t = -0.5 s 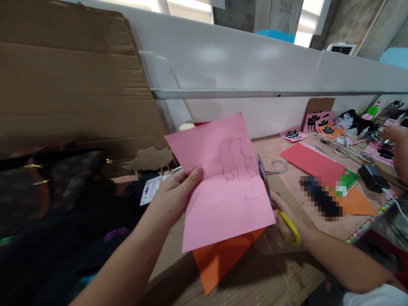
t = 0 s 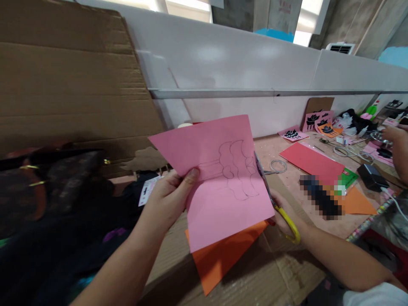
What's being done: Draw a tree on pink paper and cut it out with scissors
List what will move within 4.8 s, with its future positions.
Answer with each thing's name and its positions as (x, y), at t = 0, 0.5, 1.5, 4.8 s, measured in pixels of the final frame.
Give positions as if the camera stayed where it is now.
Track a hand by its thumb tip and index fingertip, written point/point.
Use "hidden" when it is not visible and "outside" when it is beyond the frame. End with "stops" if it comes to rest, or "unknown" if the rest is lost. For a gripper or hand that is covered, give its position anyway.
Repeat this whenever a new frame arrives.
pink paper with drawing: (220, 180) (222, 178) (226, 199) (189, 229)
scissors with red and yellow handles: (275, 207) (274, 207) hidden (261, 206)
left hand: (204, 168)/(203, 174) (210, 169)/(201, 179) (216, 180)/(209, 191) (199, 193)/(205, 183)

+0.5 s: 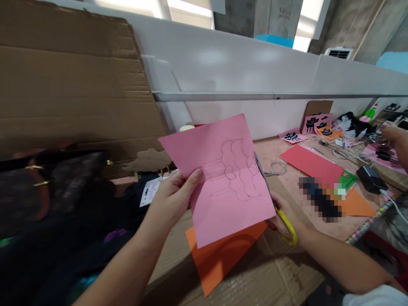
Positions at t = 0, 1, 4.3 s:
pink paper with drawing: (223, 178) (227, 200) (191, 228)
scissors with red and yellow handles: (274, 208) hidden (261, 207)
left hand: (212, 170)/(203, 180) (218, 181)/(210, 192) (201, 193)/(207, 183)

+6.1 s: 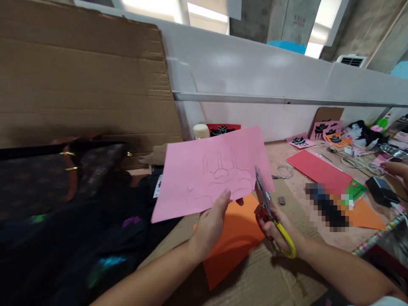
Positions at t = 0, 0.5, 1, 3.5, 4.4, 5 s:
pink paper with drawing: hidden (212, 167) (218, 171) hidden (232, 165) (231, 162)

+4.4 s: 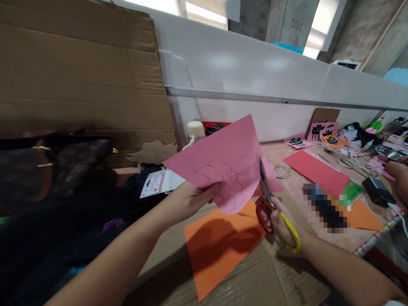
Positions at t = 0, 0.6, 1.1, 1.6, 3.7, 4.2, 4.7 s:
pink paper with drawing: (226, 163) (226, 160) (228, 162) (236, 177) (234, 180) (230, 189) (226, 200)
left hand: (222, 185)/(217, 195) (223, 178)/(212, 191) (217, 173)/(209, 190) (222, 183)/(215, 199) (218, 174)/(212, 188) (220, 178)/(215, 190) (223, 185)/(215, 197)

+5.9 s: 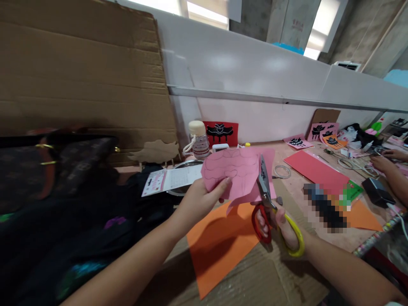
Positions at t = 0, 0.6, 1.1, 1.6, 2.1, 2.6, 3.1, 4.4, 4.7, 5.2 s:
pink paper with drawing: (236, 173) (240, 181) (238, 179) (232, 174) (182, 145) (202, 157) (218, 172) (220, 174) stops
scissors with red and yellow handles: (269, 207) (271, 205) (273, 203) (271, 204) (257, 224) (262, 214) (266, 209) stops
left hand: (233, 179)/(223, 195) (239, 191)/(230, 202) (235, 187)/(225, 198) (224, 178)/(213, 193) (175, 155)/(169, 165) (194, 158)/(186, 168) (209, 171)/(206, 179) (217, 175)/(203, 185) (215, 171)/(207, 180) (215, 172)/(205, 180)

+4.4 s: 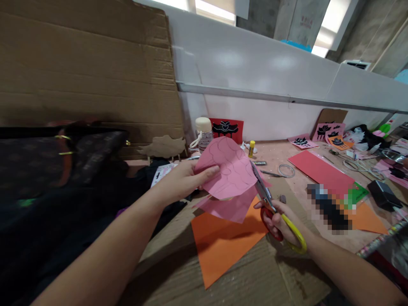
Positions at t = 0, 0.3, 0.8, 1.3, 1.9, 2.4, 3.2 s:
pink paper with drawing: (226, 170) (224, 170) (225, 172) (230, 176) (236, 189) (235, 190) (209, 157)
left hand: (224, 170)/(210, 180) (222, 167)/(213, 175) (222, 167)/(212, 176) (224, 176)/(217, 183) (230, 188)/(216, 197) (232, 189)/(220, 198) (205, 161)/(201, 166)
right hand: (273, 215)/(255, 209) (270, 218)/(255, 209) (270, 217)/(256, 209) (270, 217)/(257, 210) (276, 216)/(259, 214) (273, 213)/(263, 216) (259, 225)/(255, 214)

